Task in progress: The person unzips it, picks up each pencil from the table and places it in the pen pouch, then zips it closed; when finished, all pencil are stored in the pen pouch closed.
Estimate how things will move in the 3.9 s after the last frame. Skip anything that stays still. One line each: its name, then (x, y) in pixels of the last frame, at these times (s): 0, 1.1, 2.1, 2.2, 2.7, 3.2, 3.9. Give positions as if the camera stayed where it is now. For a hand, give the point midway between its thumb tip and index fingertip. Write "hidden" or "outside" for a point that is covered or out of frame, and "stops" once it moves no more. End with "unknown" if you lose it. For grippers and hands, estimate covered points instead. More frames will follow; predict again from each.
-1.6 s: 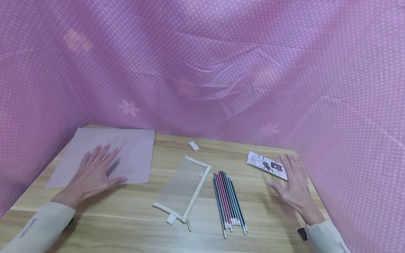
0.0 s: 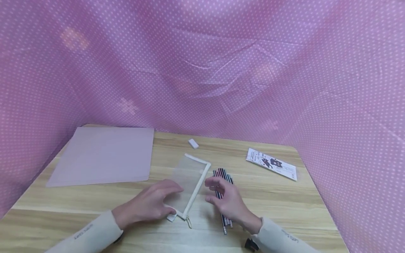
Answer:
translucent mesh zipper pen pouch: (185, 184) (184, 183) (189, 174) (189, 174) (190, 174) (191, 175) (188, 174)
left hand: (176, 201) (173, 210) (179, 196) stops
right hand: (203, 190) (198, 196) (194, 198) (194, 198) (195, 195) (197, 193) (198, 187)

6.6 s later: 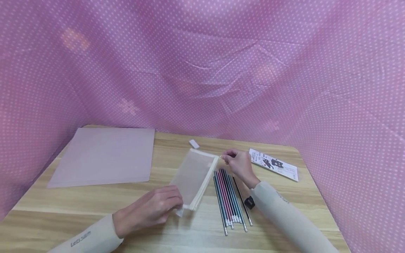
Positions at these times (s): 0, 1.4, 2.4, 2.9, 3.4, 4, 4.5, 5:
translucent mesh zipper pen pouch: (193, 179) (183, 187) (183, 186) stops
left hand: (174, 206) (168, 213) (177, 208) (177, 204) stops
right hand: (220, 156) (209, 164) (209, 164) (209, 165) (209, 163) (225, 164) (243, 174) (244, 188)

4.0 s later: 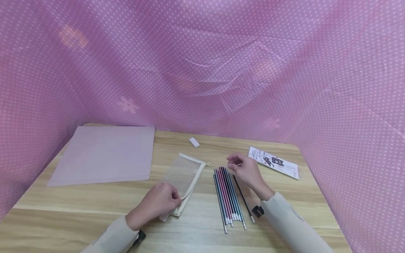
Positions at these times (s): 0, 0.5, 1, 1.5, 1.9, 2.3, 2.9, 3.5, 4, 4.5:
black striped pencil: (244, 199) (244, 199) (244, 199) (244, 199) (244, 198) (245, 197) (246, 191) (221, 187) (203, 203) (200, 200)
right hand: (225, 162) (243, 172) (244, 187) (241, 193) (238, 195) (239, 194) (240, 188) (216, 181) (198, 198) (196, 194)

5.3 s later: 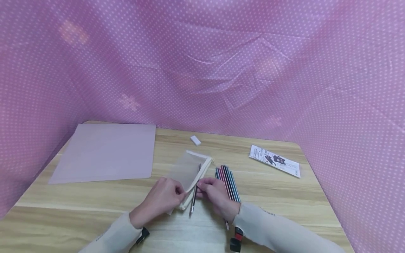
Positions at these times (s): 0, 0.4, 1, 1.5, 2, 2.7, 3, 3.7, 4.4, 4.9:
black striped pencil: (196, 188) (191, 188) (192, 189) (185, 179) stops
teal striped pencil: (237, 197) (237, 197) (237, 197) (237, 197) (237, 197) (237, 197) (237, 197) (243, 197) (239, 189) (211, 187)
right hand: (195, 183) (196, 181) (195, 206) (189, 194) (200, 190) (234, 184) (237, 189) (236, 189) (232, 182) (204, 180)

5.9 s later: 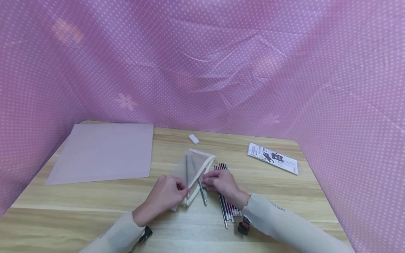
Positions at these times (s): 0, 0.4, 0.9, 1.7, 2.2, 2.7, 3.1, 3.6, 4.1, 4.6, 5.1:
teal striped pencil: (199, 181) (191, 177) hidden hidden hidden hidden hidden hidden hidden hidden hidden
teal striped pencil: (232, 190) (232, 190) (232, 190) (232, 190) (232, 190) (232, 190) (232, 190) (233, 189) (232, 190) (233, 187) (229, 179)
left hand: (185, 191) (186, 190) (183, 179) (183, 186) stops
right hand: (200, 179) (196, 175) (214, 164) (231, 168) (236, 173) (230, 184) (228, 184) (229, 184) (227, 186) (228, 181) (226, 172)

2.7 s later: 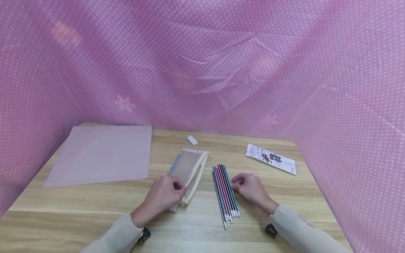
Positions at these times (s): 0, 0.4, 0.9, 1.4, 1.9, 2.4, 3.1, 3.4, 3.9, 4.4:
teal striped pencil: (230, 190) (230, 190) (231, 190) (230, 190) (232, 188) (227, 180) (199, 174) (189, 174) hidden hidden
right hand: (229, 184) (226, 185) (227, 185) (226, 187) (226, 182) (224, 172) (199, 171) (192, 173) (214, 170) (226, 179)

